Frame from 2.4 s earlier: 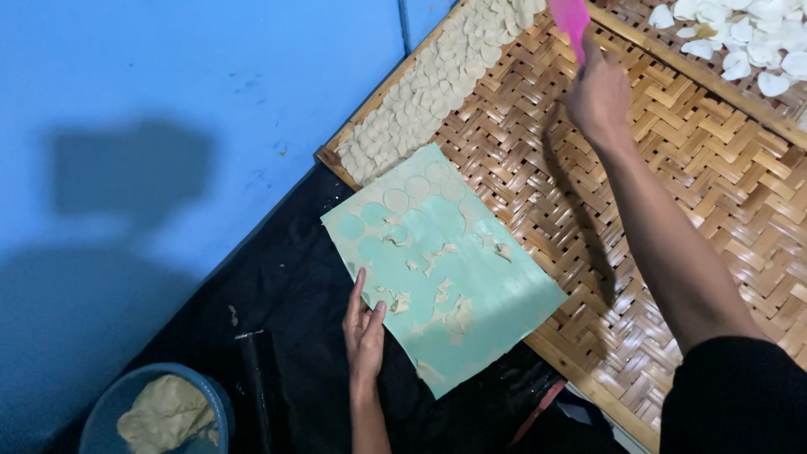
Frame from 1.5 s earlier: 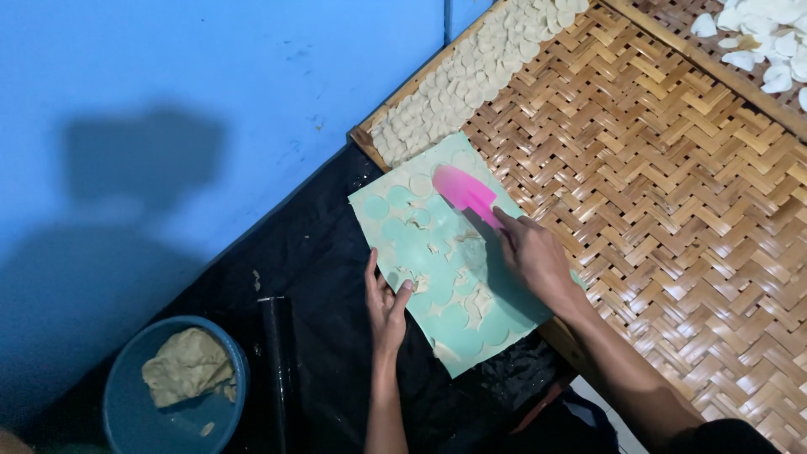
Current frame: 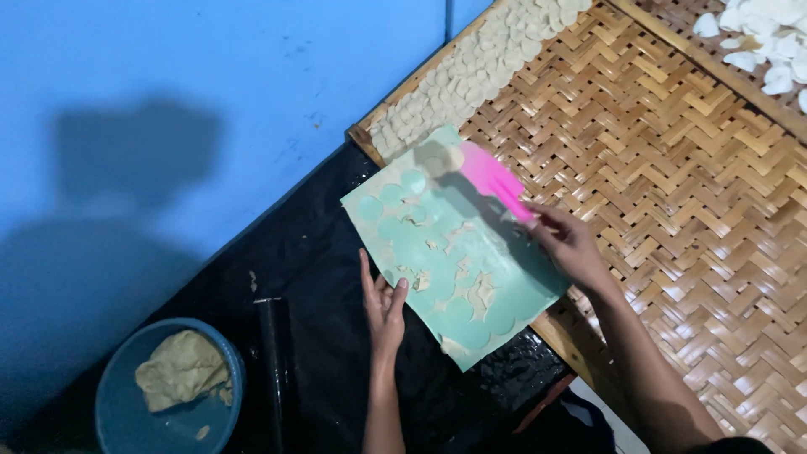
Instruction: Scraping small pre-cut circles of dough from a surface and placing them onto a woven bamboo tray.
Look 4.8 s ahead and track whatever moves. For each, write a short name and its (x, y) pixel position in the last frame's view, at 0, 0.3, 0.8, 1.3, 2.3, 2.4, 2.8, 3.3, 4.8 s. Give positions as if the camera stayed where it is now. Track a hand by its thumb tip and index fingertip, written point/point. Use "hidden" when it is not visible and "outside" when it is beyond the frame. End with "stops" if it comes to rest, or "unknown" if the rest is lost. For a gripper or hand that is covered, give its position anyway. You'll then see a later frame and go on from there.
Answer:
pink spatula: (493, 178) (594, 68) outside (624, 2) (512, 204) (502, 215) (470, 218) stops
mint green plastic sheet: (454, 247) (461, 247) (461, 245) (464, 245) (442, 272) (441, 280) (445, 293) stops
small dough circle: (454, 158) (572, 44) outside hidden hidden hidden hidden hidden hidden
small dough circle: (444, 166) (444, 166) (444, 166) (444, 166) (413, 197) (421, 200) (423, 212) (423, 209) (430, 201)
left hand: (405, 279)/(362, 253) (407, 279)/(366, 252) (408, 278)/(366, 253) (407, 279)/(371, 256) (388, 307)/(383, 282) (378, 312)/(377, 288) (380, 328)/(378, 307) (381, 324)/(376, 298) (391, 324)/(373, 290)
right hand: (534, 228)/(528, 210) (606, 119)/(610, 105) (622, 32)/(629, 21) (632, 51)/(640, 20) (554, 258)/(549, 229) (545, 266)/(538, 235) (517, 265)/(509, 238) (519, 267)/(509, 236) (513, 263)/(502, 244)

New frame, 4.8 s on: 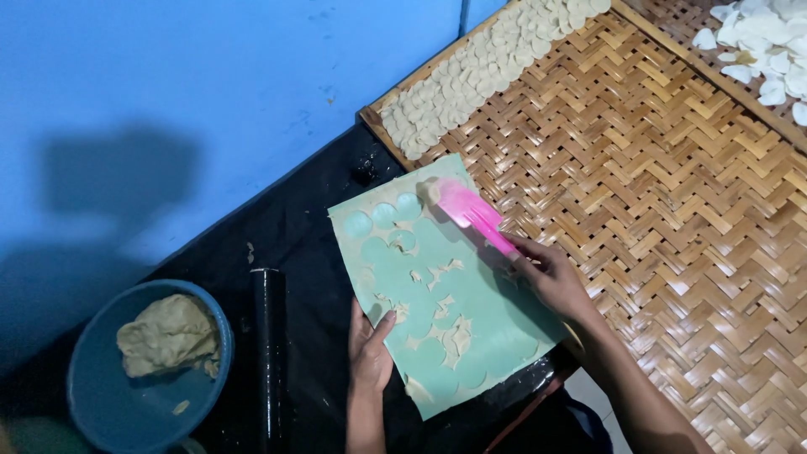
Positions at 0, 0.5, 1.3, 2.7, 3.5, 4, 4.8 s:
pink spatula: (470, 211) (483, 176) (455, 158) (444, 218) (419, 220) (410, 217) (460, 160)
mint green plastic sheet: (444, 285) (430, 319) (429, 315) (369, 309) (376, 314) (373, 307) (373, 307)
small dough circle: (436, 192) (445, 156) (416, 148) (410, 153) stops
small dough circle: hidden (446, 211) (447, 211) (376, 207) (376, 209) (375, 200) (429, 140)
small dough circle: hidden (458, 233) (458, 235) (390, 226) stops
small dough circle: hidden (473, 256) (471, 258) (407, 246) stops
left hand: (391, 315)/(372, 280) (384, 327)/(358, 309) (374, 327)/(358, 310) (276, 337)/(290, 315) stops
right hand: (517, 260)/(506, 240) (519, 226)/(514, 205) (490, 196)/(487, 177) (490, 266)/(482, 238) (465, 257)/(456, 238) (454, 262)/(447, 243) (489, 209)/(488, 189)

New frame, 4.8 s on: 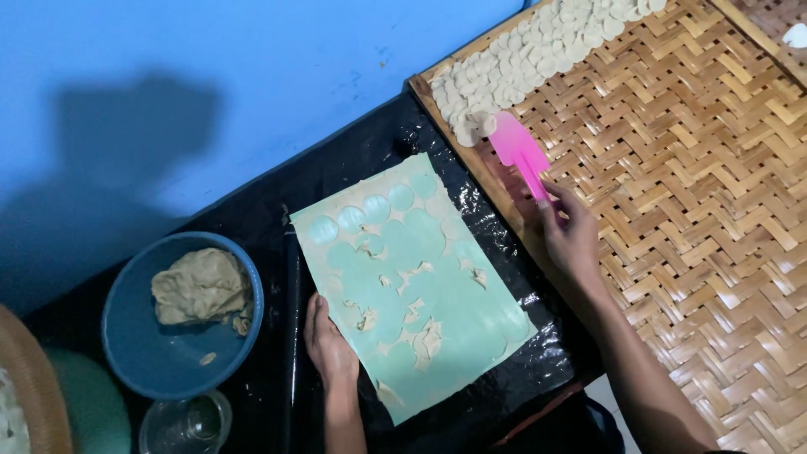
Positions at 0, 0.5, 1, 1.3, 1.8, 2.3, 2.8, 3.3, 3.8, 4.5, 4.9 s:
pink spatula: (520, 149) (512, 147) (519, 144) (486, 211) (482, 220) (473, 217) (501, 188) (521, 137) (534, 128) (503, 236) (501, 238)
small dough circle: (436, 207) (436, 207) (436, 207) (436, 207) (436, 207) (440, 203) (464, 165) (491, 116) stops
right hand: (543, 203)/(545, 182) (535, 194)/(537, 174) (546, 215)/(547, 178) (527, 263)/(521, 237) (527, 268)/(520, 245) (515, 267)/(509, 245) (537, 251)/(529, 230) (544, 187)/(542, 169) (552, 203)/(558, 167) (552, 296)/(546, 267) (549, 294)/(542, 267)

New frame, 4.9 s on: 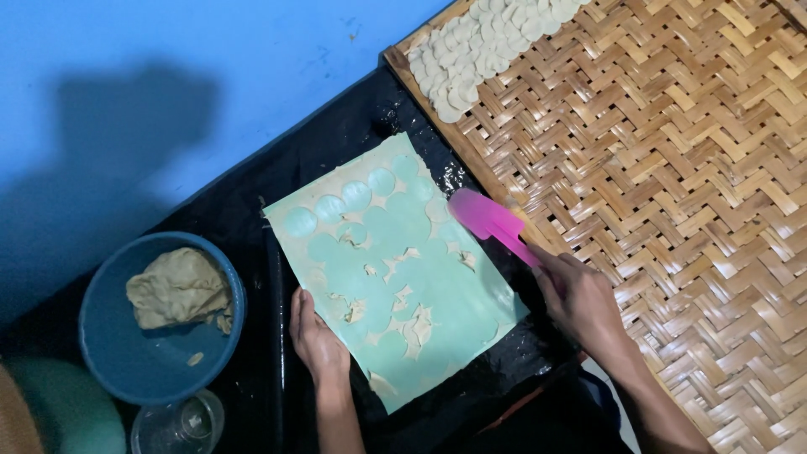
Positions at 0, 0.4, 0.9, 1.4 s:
pink spatula: (487, 219) (476, 222) (474, 215) (518, 112)
small dough circle: (438, 211) (437, 212) (440, 197) (492, 85)
right hand: (537, 275)/(529, 247) (531, 271)/(521, 249) (533, 268)/(522, 248) (549, 174)/(549, 150)

